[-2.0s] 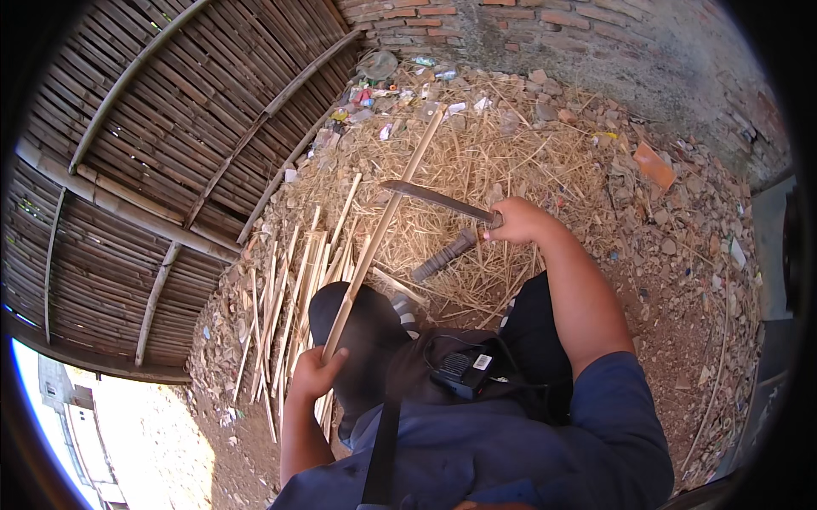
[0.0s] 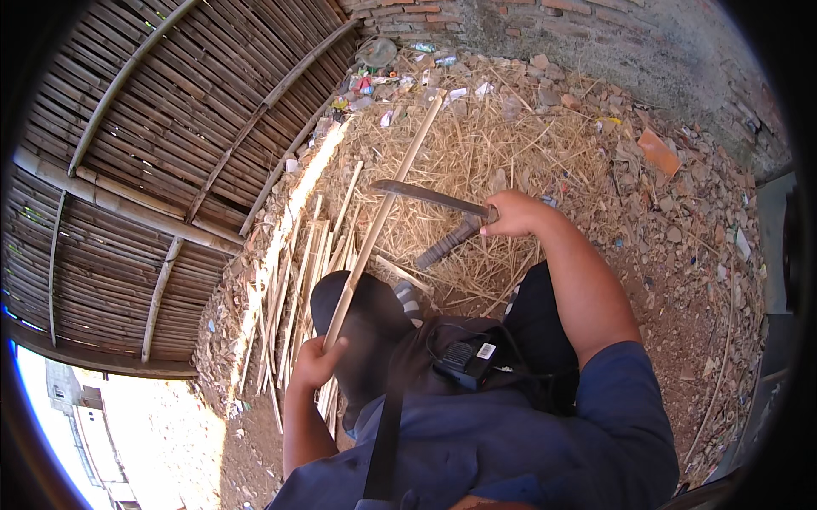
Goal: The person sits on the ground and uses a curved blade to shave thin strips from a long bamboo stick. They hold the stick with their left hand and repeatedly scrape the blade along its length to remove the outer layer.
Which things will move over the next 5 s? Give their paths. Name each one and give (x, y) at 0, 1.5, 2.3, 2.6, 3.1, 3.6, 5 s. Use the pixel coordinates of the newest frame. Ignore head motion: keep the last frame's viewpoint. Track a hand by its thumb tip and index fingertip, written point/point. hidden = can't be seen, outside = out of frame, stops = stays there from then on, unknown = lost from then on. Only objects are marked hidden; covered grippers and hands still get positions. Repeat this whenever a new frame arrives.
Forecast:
curved machete blade: (438, 198) (458, 174) (423, 217) (437, 201) (447, 188) (452, 183) (444, 191)
right hand: (484, 236)/(489, 217) (495, 221)/(503, 204) (479, 242)/(486, 226) (488, 232)/(493, 218) (489, 228)/(495, 212) (493, 225)/(500, 208) (488, 233)/(495, 215)

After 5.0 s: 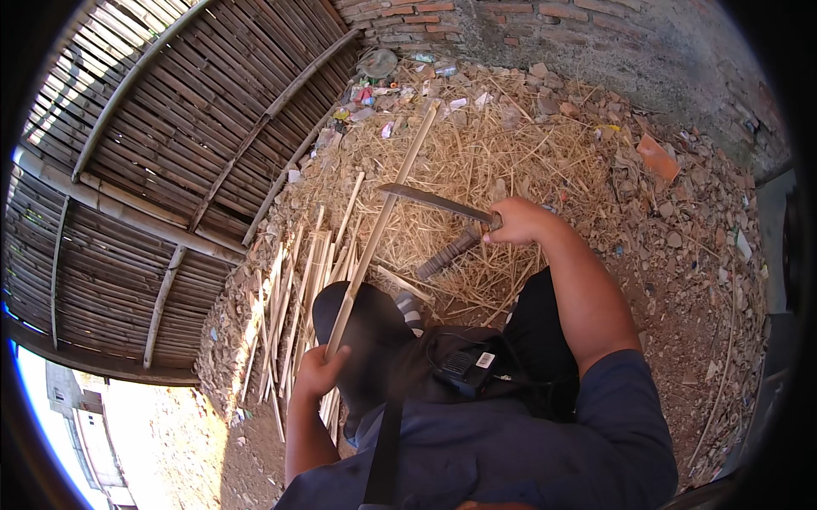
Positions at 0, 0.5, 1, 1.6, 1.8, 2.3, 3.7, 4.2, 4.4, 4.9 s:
curved machete blade: (443, 201) (440, 207) (446, 205) (457, 192) (449, 198) (454, 196) (455, 198) (451, 199) (427, 240) (427, 235)
right hand: (487, 242)/(494, 225) (488, 243)/(495, 226) (491, 242)/(498, 223) (497, 232)/(506, 218) (493, 237)/(500, 220) (493, 236)/(502, 220) (498, 240)/(503, 221) (495, 235)/(503, 219) (483, 257)/(487, 242) (484, 254)/(488, 240)

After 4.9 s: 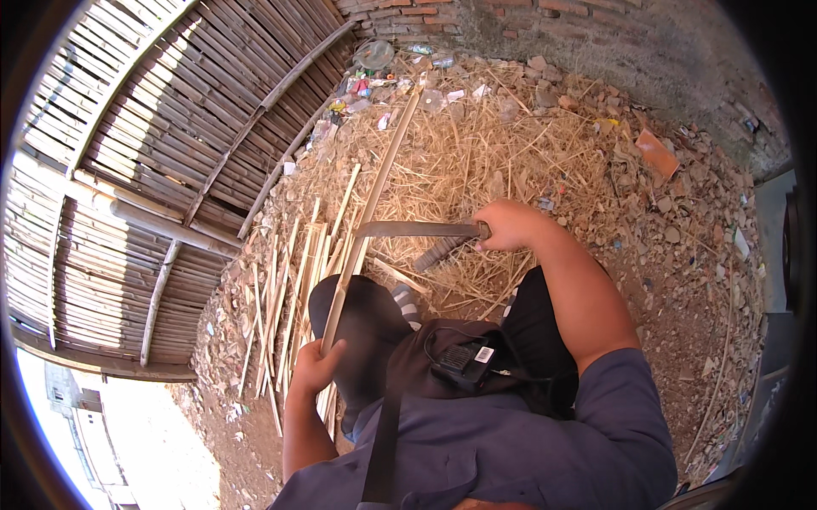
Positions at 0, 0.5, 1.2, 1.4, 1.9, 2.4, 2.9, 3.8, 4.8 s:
curved machete blade: (425, 228) (444, 198) (433, 209) (425, 221) (443, 188) (441, 198) stops
right hand: (483, 247)/(487, 233) (491, 231)/(498, 216) (483, 239)/(488, 223) (482, 244)/(484, 228) (485, 226)/(496, 213) (487, 233)/(497, 219) (482, 235)/(494, 220) stops

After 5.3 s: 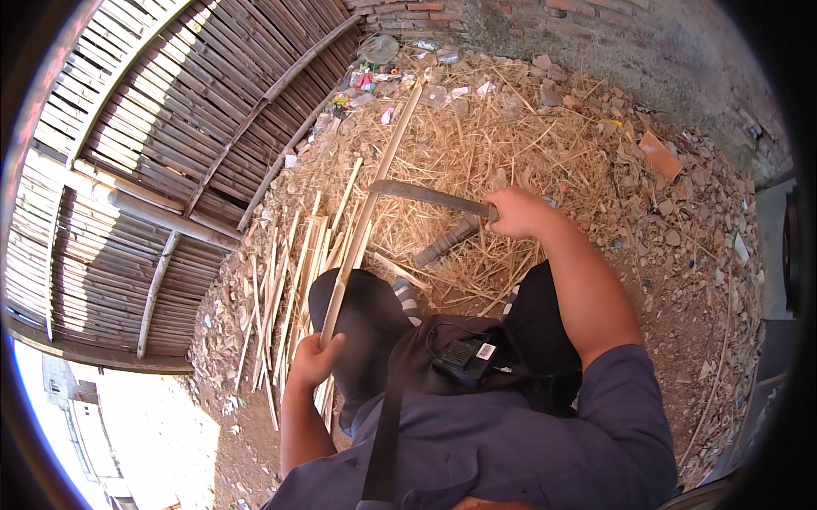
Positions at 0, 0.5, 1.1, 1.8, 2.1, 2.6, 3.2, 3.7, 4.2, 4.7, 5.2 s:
long bamboo strip: (368, 208) (368, 206) (368, 205) (368, 208) (366, 208) (367, 208) (365, 207) (363, 207) (362, 206) (362, 206) (351, 194)

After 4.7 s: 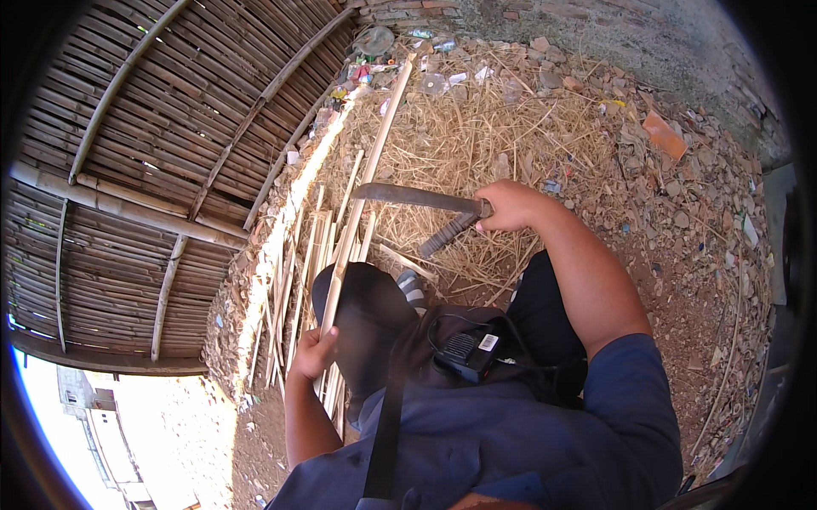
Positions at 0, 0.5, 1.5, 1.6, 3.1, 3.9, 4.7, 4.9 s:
long bamboo strip: (361, 199) (349, 188) (404, 199) (402, 198) (405, 197) (401, 201) (409, 203) (403, 202)
curved machete blade: (425, 198) (432, 184) (424, 205) (420, 210) (412, 235) (453, 155) (422, 220) (432, 188)
left hand: (334, 329)/(332, 349) (336, 328)/(333, 348) (359, 326)/(352, 340) (359, 327)/(352, 341) (361, 329)/(354, 336) stops
right hand: (480, 230)/(482, 212) (489, 215)/(491, 195) (488, 224)/(490, 208) (486, 225)/(488, 210) (479, 235)/(483, 222) (501, 197)/(508, 187) (483, 234)/(489, 219) (487, 215)/(495, 202)

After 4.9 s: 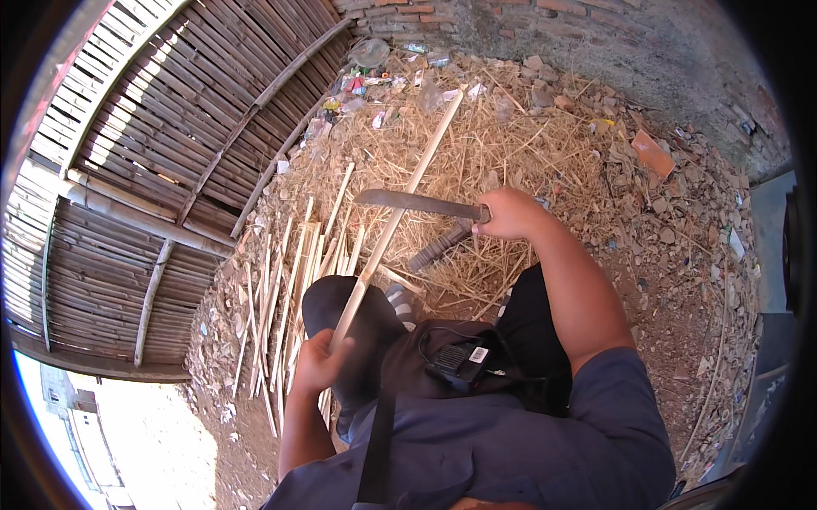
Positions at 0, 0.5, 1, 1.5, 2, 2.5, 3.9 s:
curved machete blade: (425, 204) (417, 232) (418, 229) (448, 178) (447, 185) (437, 194) (438, 192)
right hand: (479, 232)/(486, 219) (476, 248)/(479, 233) (479, 248)/(483, 234) (490, 221)/(497, 205) (491, 223)/(499, 209) (486, 228)/(492, 213) (484, 229)/(492, 214)

